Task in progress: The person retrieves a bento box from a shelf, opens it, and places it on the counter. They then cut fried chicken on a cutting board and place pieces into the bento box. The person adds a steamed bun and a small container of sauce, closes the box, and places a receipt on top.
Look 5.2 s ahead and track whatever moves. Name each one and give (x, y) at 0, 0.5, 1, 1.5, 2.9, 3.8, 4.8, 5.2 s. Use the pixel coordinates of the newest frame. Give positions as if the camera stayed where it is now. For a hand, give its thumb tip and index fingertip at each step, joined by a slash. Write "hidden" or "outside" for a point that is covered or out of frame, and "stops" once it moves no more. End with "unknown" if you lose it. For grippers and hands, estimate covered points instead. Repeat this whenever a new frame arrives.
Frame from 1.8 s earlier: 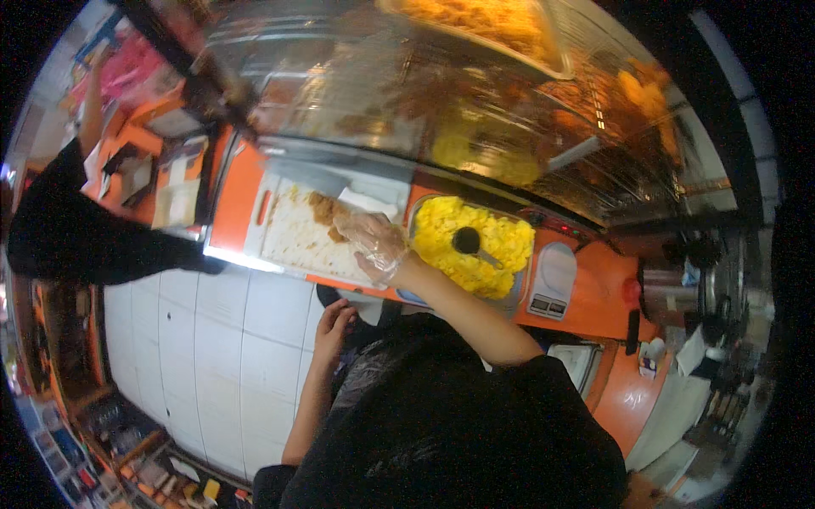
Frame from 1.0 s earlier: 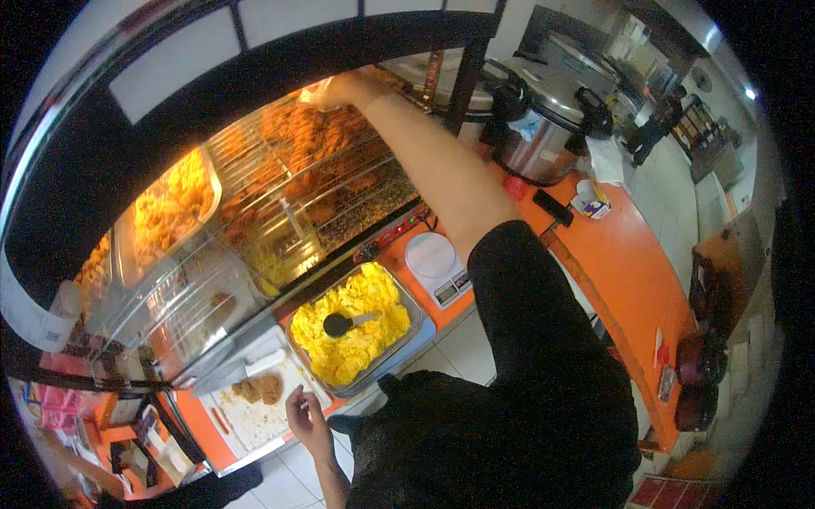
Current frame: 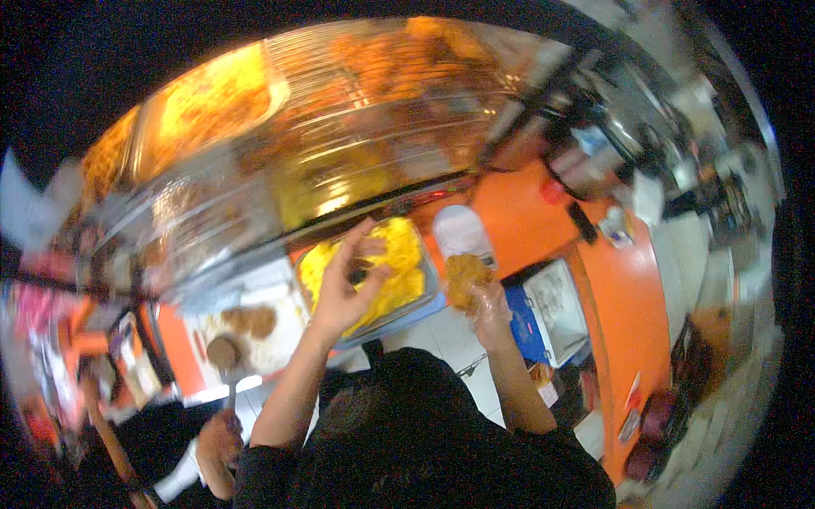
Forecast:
breaded chicken cutlet: (466, 280) (294, 331) (247, 345) (258, 333) (249, 336) stops
white-handled knife: (236, 294) (236, 294) (236, 294) (236, 294) (236, 294) (242, 353) (249, 357) (240, 355)
left hand: (384, 273)/(370, 227) (343, 397)/(340, 383) (307, 406)/(299, 394) (280, 411)/(272, 401) (226, 406)/(221, 395) (187, 332)/(178, 322) (213, 322)/(206, 316) (204, 317)/(195, 310)
right hand: (474, 284)/(464, 265) (302, 336)/(296, 313) (278, 356)/(249, 341) (282, 333)/(261, 326) (274, 282)/(261, 269) (264, 362)/(262, 352) (290, 363)/(290, 353) (280, 362)/(279, 355)

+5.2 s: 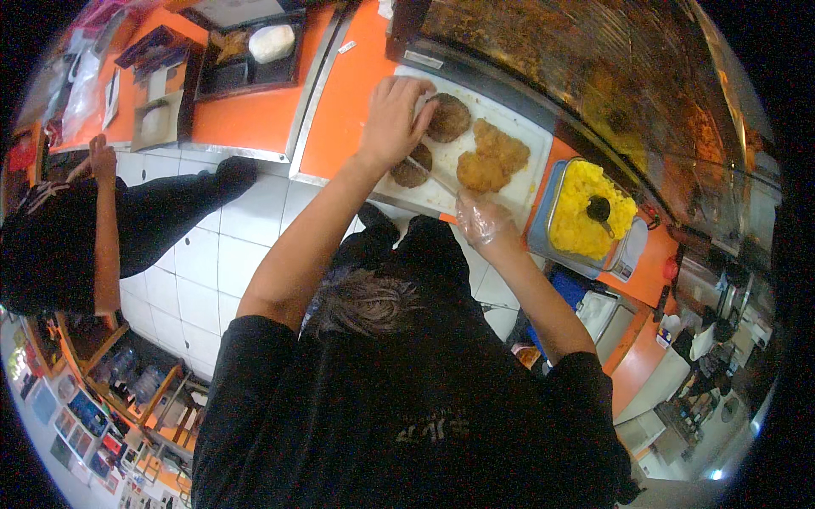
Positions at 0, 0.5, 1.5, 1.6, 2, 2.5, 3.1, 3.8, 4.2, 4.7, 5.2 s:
white-handled knife: (430, 174) (429, 170) (415, 183) (416, 181) (464, 127) (487, 105) stops
round brown meat patty: (411, 165) (411, 165) (411, 165) (411, 165) (411, 165) (411, 165) (407, 163) (247, 61) (213, 73) (221, 83) (213, 77)
left hand: (432, 105)/(427, 89) (432, 105)/(426, 94) (416, 114)/(413, 103) (416, 113)/(413, 102) (345, 141)/(336, 134) (313, 206)/(307, 203) (303, 202)/(299, 199) (221, 169)/(219, 167) (198, 166)/(196, 163) (201, 159)/(201, 156) (214, 155)/(212, 146)
right hand: (460, 212)/(463, 204) (458, 205)/(460, 200) (446, 215)/(450, 211) (446, 214)/(451, 210) (498, 179)/(505, 159) (451, 158)/(447, 130) (403, 178)/(401, 139) (264, 82)/(254, 60) (248, 80)/(237, 61) (247, 81)/(242, 71) (269, 70)/(250, 53)

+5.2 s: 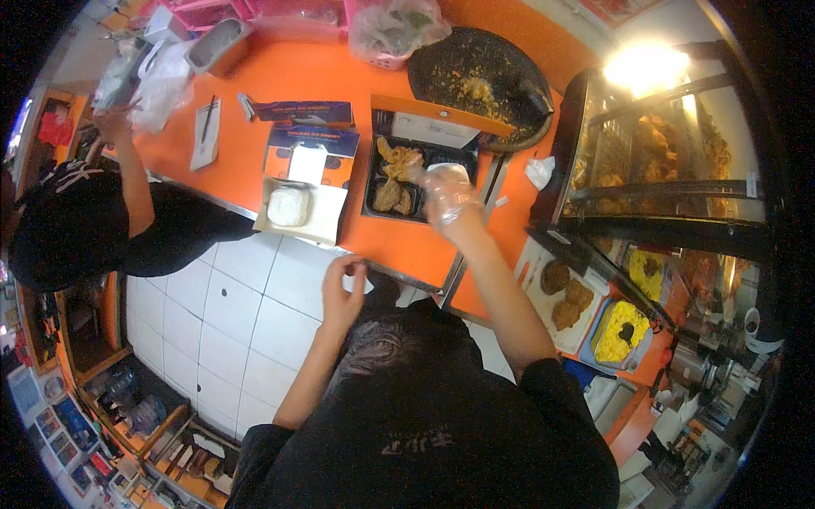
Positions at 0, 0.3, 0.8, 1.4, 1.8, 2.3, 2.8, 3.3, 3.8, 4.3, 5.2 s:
white wrapped rice bun: (447, 176) (444, 182) (435, 189) stops
printed paper receipt: (756, 324) (756, 324) (756, 324) (770, 335) (737, 327) (616, 192) (506, 115) (422, 124) (429, 117) stops
green sauce packet: hidden hidden hidden hidden hidden hidden hidden hidden (416, 32) (417, 4) (387, 183)
left hand: (365, 267)/(363, 256) (402, 258)/(411, 225) (391, 243)/(390, 217) (752, 340)/(765, 336) (714, 333)/(744, 328) (574, 221)/(597, 102) (459, 154)/(444, 31) (403, 118)/(407, 67) (411, 23)/(397, 21) outside unknown
right hand: (432, 199)/(418, 174) (449, 204)/(445, 166) (462, 225)/(472, 192) (574, 334)/(582, 325) (574, 336)/(580, 327) (532, 294)/(534, 285) (486, 267)/(490, 254) (480, 252)/(484, 235) (488, 240)/(494, 225) (498, 248)/(499, 236) (500, 244)/(505, 230)

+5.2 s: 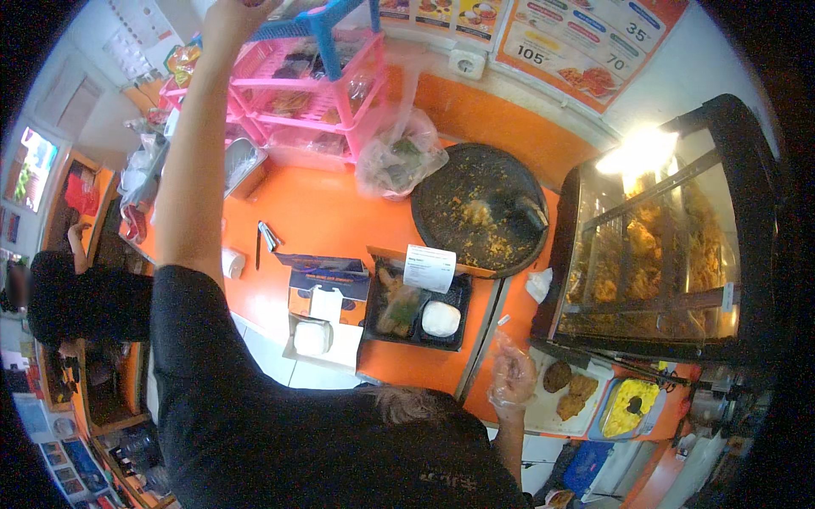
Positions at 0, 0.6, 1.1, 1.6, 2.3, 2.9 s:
green sauce packet: (402, 307) (402, 307) (402, 307) (402, 307) (444, 296) hidden
left hand: (278, 2)/(257, 6) outside (384, 299)/(385, 285) (388, 337)/(377, 325) (437, 304)/(434, 292) (498, 389)/(500, 378)
right hand: (501, 361)/(505, 348) (504, 365)/(506, 357) (494, 374)/(498, 362) (483, 383)/(486, 370) (510, 408)/(512, 400) (575, 414)/(592, 398)

